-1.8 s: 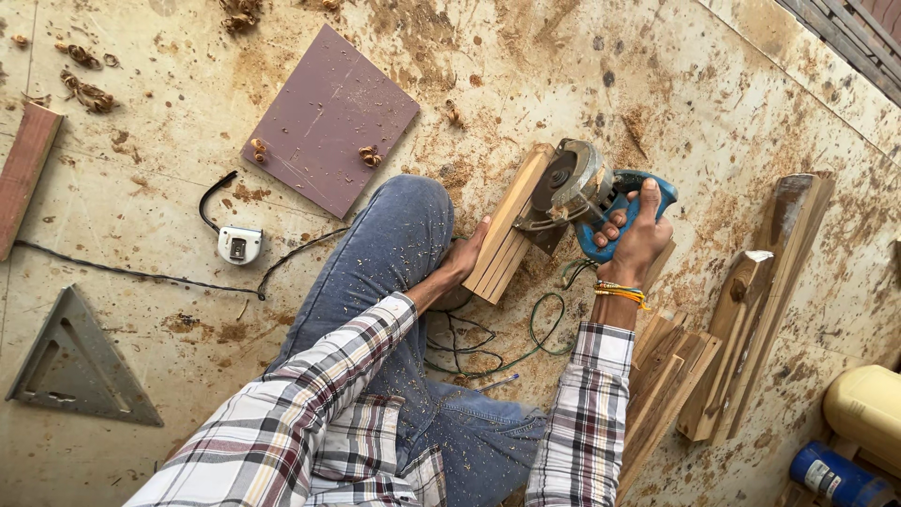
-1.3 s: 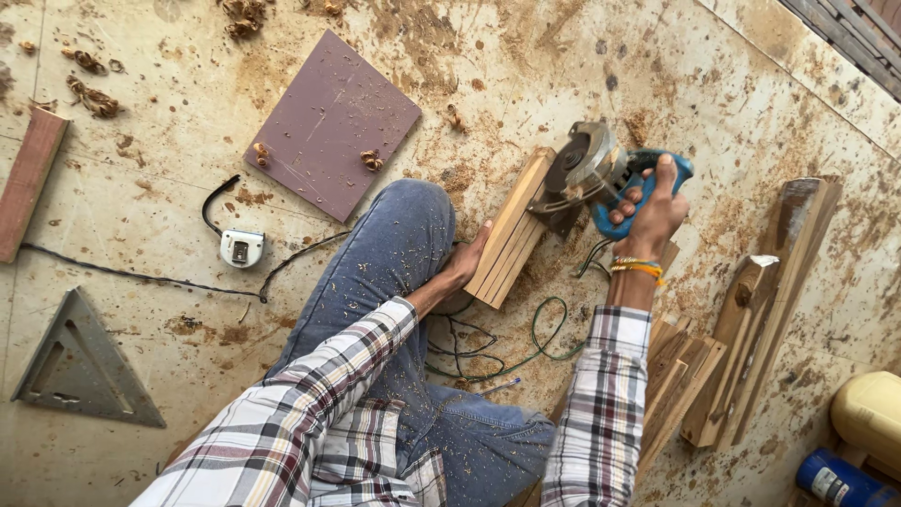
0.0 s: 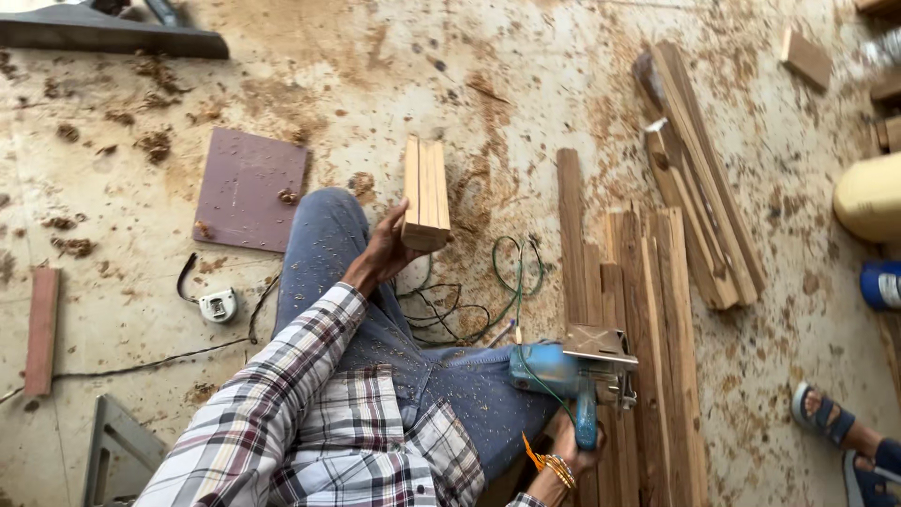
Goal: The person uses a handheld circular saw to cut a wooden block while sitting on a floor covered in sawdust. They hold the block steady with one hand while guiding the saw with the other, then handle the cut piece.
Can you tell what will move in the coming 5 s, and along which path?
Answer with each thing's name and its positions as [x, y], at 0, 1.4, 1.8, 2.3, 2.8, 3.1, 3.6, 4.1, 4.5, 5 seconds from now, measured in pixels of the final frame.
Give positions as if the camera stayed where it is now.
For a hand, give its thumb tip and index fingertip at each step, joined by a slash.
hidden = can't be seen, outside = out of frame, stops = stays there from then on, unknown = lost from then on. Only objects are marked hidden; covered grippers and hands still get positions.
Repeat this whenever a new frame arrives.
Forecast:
blue handheld circular saw: [580, 375] [567, 384] [567, 385] stops
grooved light wooden block: [425, 192] [400, 191] [409, 187] [403, 212] [402, 232] [407, 211] stops
left hand: [403, 198]/[434, 205] [428, 216]/[404, 181] [423, 202]/[398, 170] [400, 215]/[375, 199] [387, 237]/[404, 257] [381, 208]/[418, 231] [384, 209]/[407, 228] stops
right hand: [609, 433]/[598, 433] [570, 414]/[574, 410] [559, 406]/[568, 430] [557, 406]/[566, 425] [557, 411]/[556, 414] [552, 405]/[559, 430] [556, 407]/[563, 430] [558, 411]/[565, 423] [553, 408]/[560, 434] [559, 420]/[563, 429]

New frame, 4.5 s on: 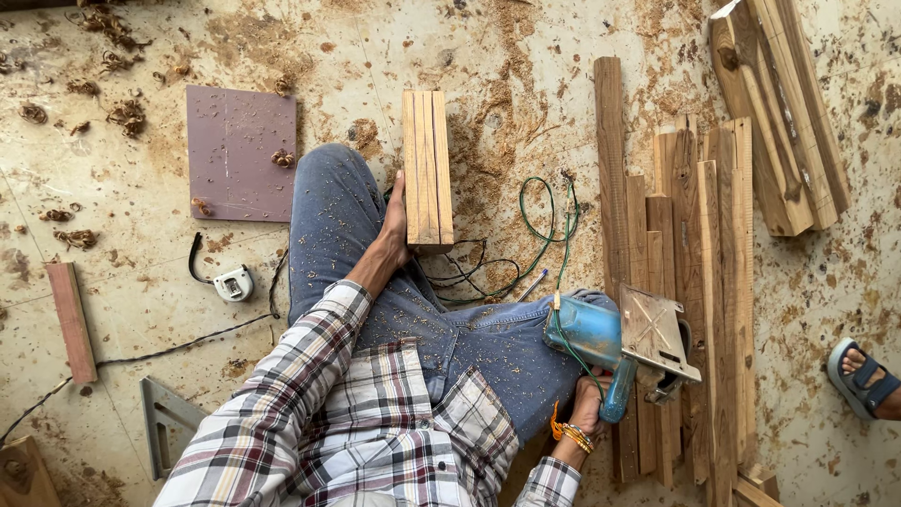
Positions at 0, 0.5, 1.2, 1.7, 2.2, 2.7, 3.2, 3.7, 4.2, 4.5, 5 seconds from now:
blue handheld circular saw: [618, 344] [614, 345] [599, 329] [630, 347] [615, 290] [460, 251] [458, 249] [457, 241] [455, 233] [453, 232] [451, 227]
grooved light wooden block: [427, 169] [425, 173] [459, 189] [428, 180] [434, 166] [439, 161] [446, 160] [449, 158] [449, 157] [450, 156] [457, 158]
left hand: [398, 175]/[434, 186] [396, 180]/[433, 194] [430, 187]/[450, 191] [400, 184]/[434, 195] [405, 175]/[439, 183] [412, 179]/[452, 188] [420, 180]/[458, 188] [421, 178]/[455, 185] [421, 180]/[461, 196] stops
right hand: [607, 367]/[615, 396] [613, 379]/[618, 391] [569, 299]/[581, 317] [620, 368]/[637, 395] [677, 331]/[660, 320] [492, 218]/[480, 239] [486, 223]/[483, 246] [484, 219]/[478, 233] [482, 209]/[476, 226] stops

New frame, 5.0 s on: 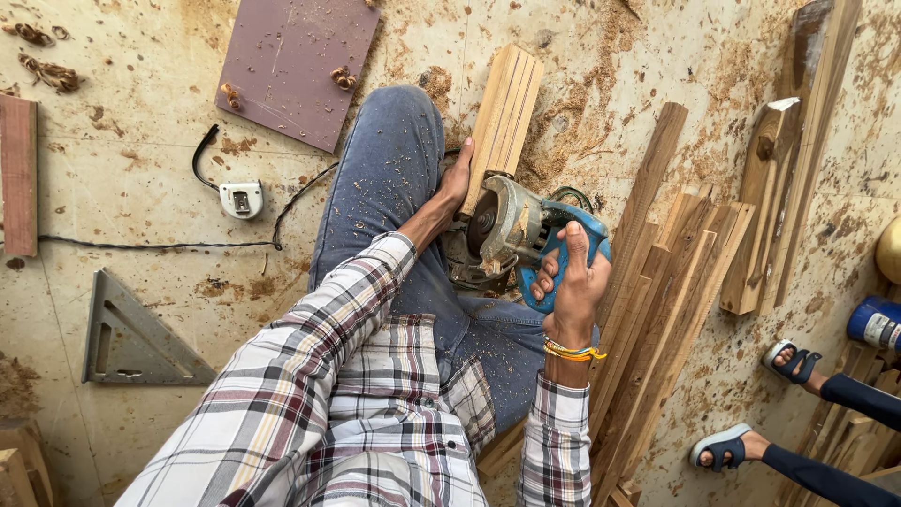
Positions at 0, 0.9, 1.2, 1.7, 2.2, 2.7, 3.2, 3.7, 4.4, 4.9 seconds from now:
blue handheld circular saw: [531, 232] [534, 211] [535, 200] [537, 185] [542, 170] [544, 154] [542, 141] [548, 121] [555, 86] [569, 49]
grooved light wooden block: [504, 128] [504, 127] [503, 126] [500, 127] [499, 129] [496, 129] [495, 137] [491, 143] stops
left hand: [466, 142]/[489, 168] [468, 143]/[489, 172] [468, 144]/[486, 163] [468, 142]/[490, 165] [469, 143]/[485, 164] [467, 143]/[482, 166] [467, 143]/[476, 158] [465, 143]/[470, 157] [462, 147]/[471, 162] [459, 152]/[483, 170]
right hand: [577, 226]/[560, 240] [584, 199]/[566, 215] [587, 188]/[568, 204] [590, 171]/[573, 190] [597, 152]/[580, 170] [600, 134]/[582, 155] [602, 115]/[585, 139] [608, 92]/[590, 117] [618, 49]/[598, 76] [625, 2]/[606, 31]

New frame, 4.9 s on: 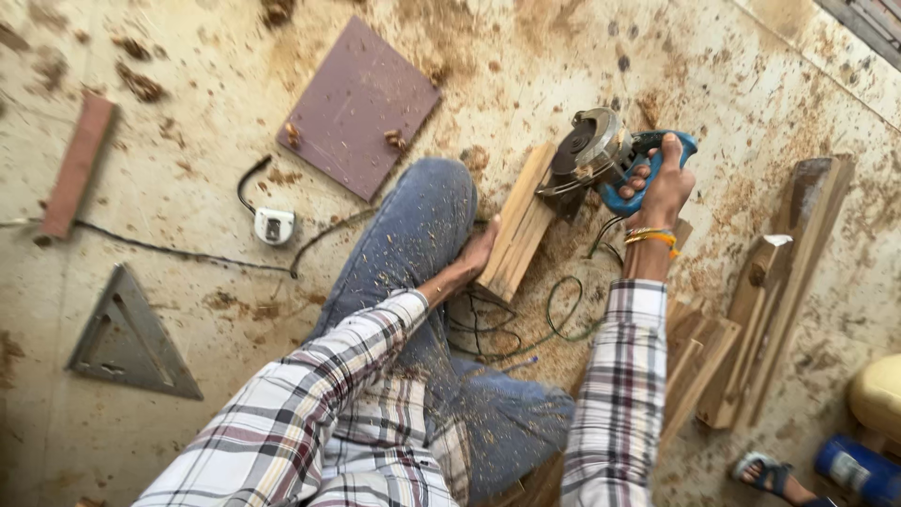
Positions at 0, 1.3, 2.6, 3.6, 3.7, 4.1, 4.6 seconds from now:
blue handheld circular saw: [614, 161] [584, 462] [584, 450] [571, 353] [569, 350] [569, 347] [565, 342]
grooved light wooden block: [520, 224] [543, 281] [527, 225] [533, 214] stops
left hand: [494, 221]/[508, 241] [548, 315]/[556, 271] [502, 219]/[521, 244] stops
right hand: [668, 135]/[648, 153] [568, 477]/[558, 490] [578, 499]/[582, 498] [623, 349]/[589, 346] [618, 348]/[587, 344] [617, 344]/[586, 341] [613, 338]/[585, 338]

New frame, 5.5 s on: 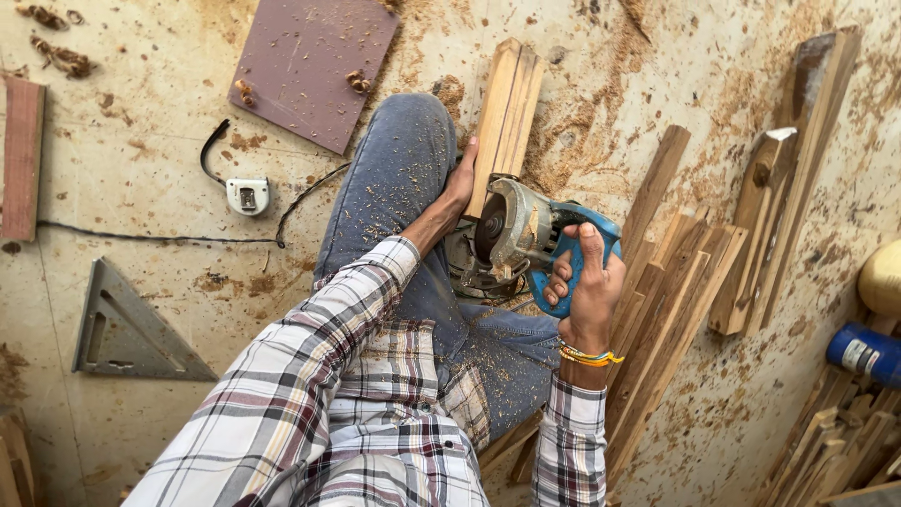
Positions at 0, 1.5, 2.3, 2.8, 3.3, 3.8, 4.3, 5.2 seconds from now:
blue handheld circular saw: [539, 238] [544, 206] [544, 230] [543, 226] [549, 216] [550, 205] [550, 196] [552, 176]
right hand: [592, 226]/[567, 233] [595, 195]/[571, 202] [596, 222]/[574, 232] [595, 216]/[576, 231] [602, 206]/[583, 220] [602, 195]/[584, 211] [602, 183]/[584, 202] [604, 161]/[588, 178]

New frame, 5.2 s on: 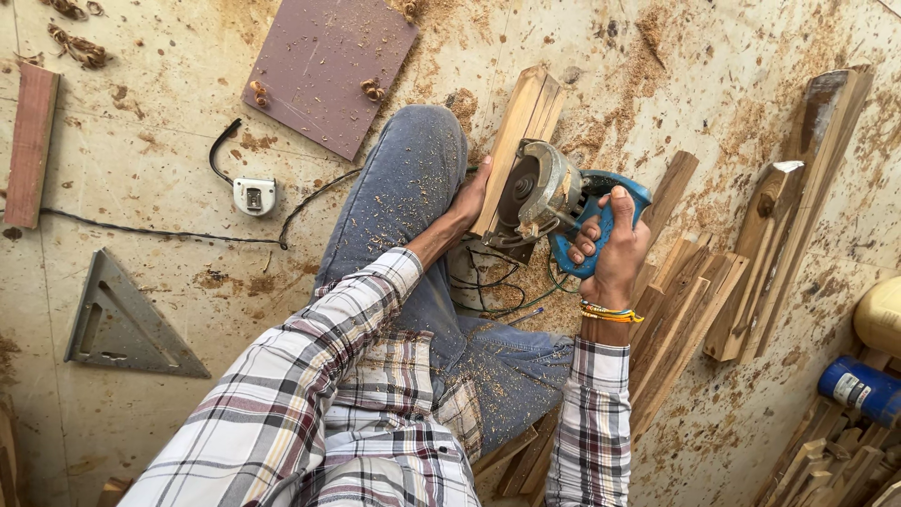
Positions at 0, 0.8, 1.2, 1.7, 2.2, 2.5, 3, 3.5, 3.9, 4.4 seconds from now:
blue handheld circular saw: [569, 200] [572, 183] [573, 177] [578, 168] [578, 158] [582, 149] [585, 140] [590, 128] [592, 118] [598, 101]
right hand: [623, 191]/[604, 205] [628, 168]/[609, 184] [631, 161]/[612, 179] [636, 150]/[616, 169] [640, 138]/[619, 157] [643, 131]/[621, 149] [647, 119]/[625, 139] [651, 104]/[629, 126] [656, 92]/[633, 116] [661, 73]/[640, 99]

